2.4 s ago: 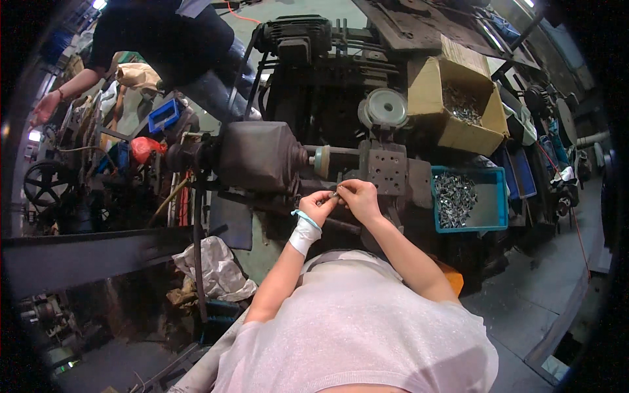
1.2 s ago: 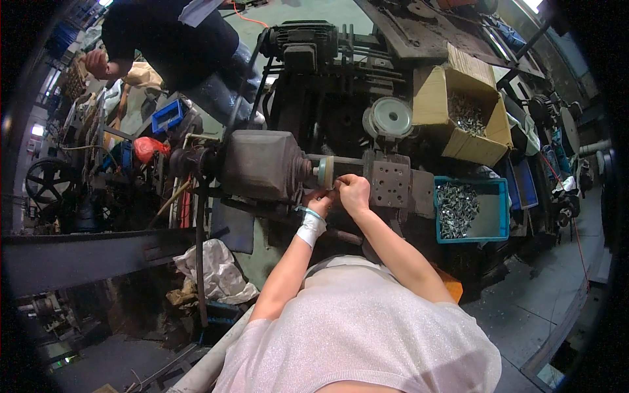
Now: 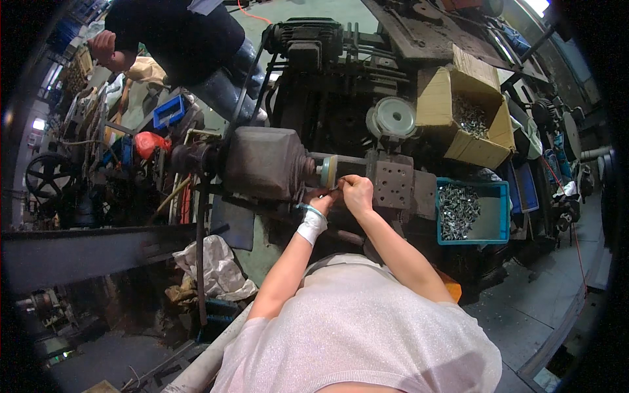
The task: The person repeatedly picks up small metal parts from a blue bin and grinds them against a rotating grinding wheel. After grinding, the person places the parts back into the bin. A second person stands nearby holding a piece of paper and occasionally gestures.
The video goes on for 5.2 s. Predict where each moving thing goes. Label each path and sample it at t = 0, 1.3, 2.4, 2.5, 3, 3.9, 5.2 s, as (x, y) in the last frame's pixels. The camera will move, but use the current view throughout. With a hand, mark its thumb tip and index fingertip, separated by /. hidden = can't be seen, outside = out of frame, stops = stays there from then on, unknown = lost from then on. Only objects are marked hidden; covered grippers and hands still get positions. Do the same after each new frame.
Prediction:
handful of small metal parts: hidden (335, 225) hidden hidden hidden hidden (325, 217)
left hand: (337, 193)/(335, 197) (330, 203)/(338, 206) (336, 194)/(337, 196) (335, 190)/(337, 194) (337, 190)/(335, 193) (339, 197)/(338, 199) (322, 201)/(336, 200)
right hand: (345, 181)/(344, 179) (340, 214)/(340, 208) (345, 185)/(345, 184) (344, 182)/(344, 181) (343, 179)/(343, 177) (345, 191)/(344, 188) (357, 195)/(355, 197)

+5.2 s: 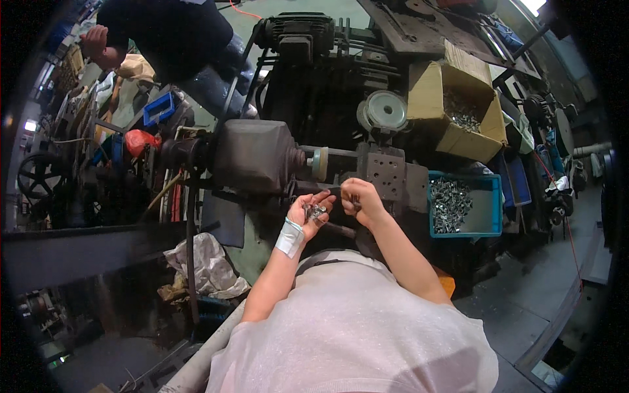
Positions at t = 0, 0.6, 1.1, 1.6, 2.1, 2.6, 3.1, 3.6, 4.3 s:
small metal part: hidden hidden (332, 197) (326, 187) (327, 184) (325, 184) (329, 188) (326, 183) hidden
left hand: (312, 195)/(326, 194) (319, 196)/(330, 196) (331, 205)/(330, 199) (330, 191)/(329, 189) (326, 186)/(326, 187) (323, 187)/(323, 189) (327, 193)/(328, 196) (325, 185)/(326, 183) (312, 192)/(324, 189)
right hand: (346, 188)/(345, 189) (329, 212)/(322, 206) (340, 191)/(339, 187) (334, 180)/(335, 179) (333, 174)/(332, 174) (332, 177)/(331, 176) (335, 184)/(334, 182) (332, 176)/(331, 174) (343, 182)/(346, 189)

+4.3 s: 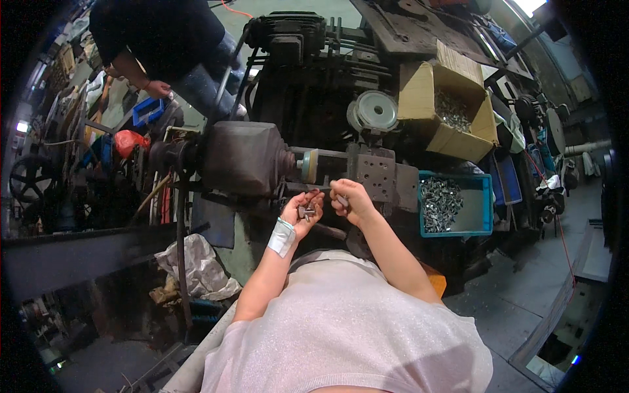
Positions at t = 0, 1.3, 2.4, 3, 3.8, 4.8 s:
small metal part: hidden (318, 185) (320, 192) (315, 185) (321, 190) (319, 202)
left hand: (302, 193)/(315, 190) (317, 191)/(317, 191) (314, 193)/(317, 197) (316, 191)/(317, 192) (317, 195)/(319, 194) (317, 206)/(317, 198)
right hand: (334, 184)/(336, 190) (324, 181)/(326, 178) (326, 187)/(325, 184) (322, 179)/(322, 177) (327, 183)/(326, 179) (326, 205)/(328, 201)

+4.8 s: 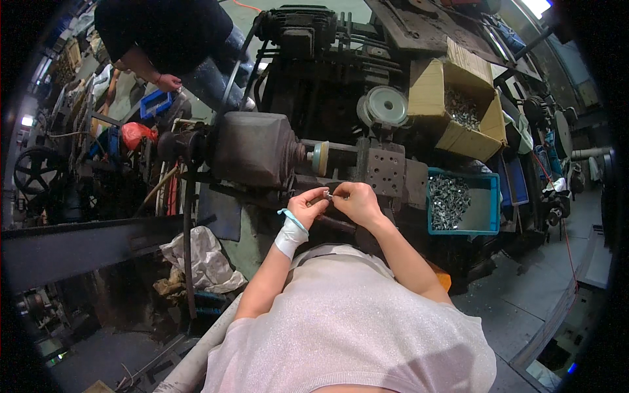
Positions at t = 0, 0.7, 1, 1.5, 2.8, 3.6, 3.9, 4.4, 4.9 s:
small metal part: (328, 196) (328, 182) (326, 179) (326, 178) (325, 178) hidden hidden hidden hidden
small metal part: hidden hidden hidden hidden hidden hidden hidden (329, 191) (324, 179)
left hand: (327, 200)/(326, 192) (328, 187)/(330, 189) (328, 184)/(329, 184) (325, 183)/(326, 182) (326, 180)/(323, 181) (316, 192)/(321, 187) (319, 190)/(324, 185) (328, 193)/(329, 190) (323, 180)/(326, 181)
right hand: (336, 199)/(337, 195) (335, 180)/(336, 178) (333, 172)/(335, 170) (331, 170)/(333, 168) (333, 172)/(333, 170) (348, 178)/(345, 181) (327, 203)/(327, 196) (334, 186)/(334, 188) (332, 171)/(332, 172)

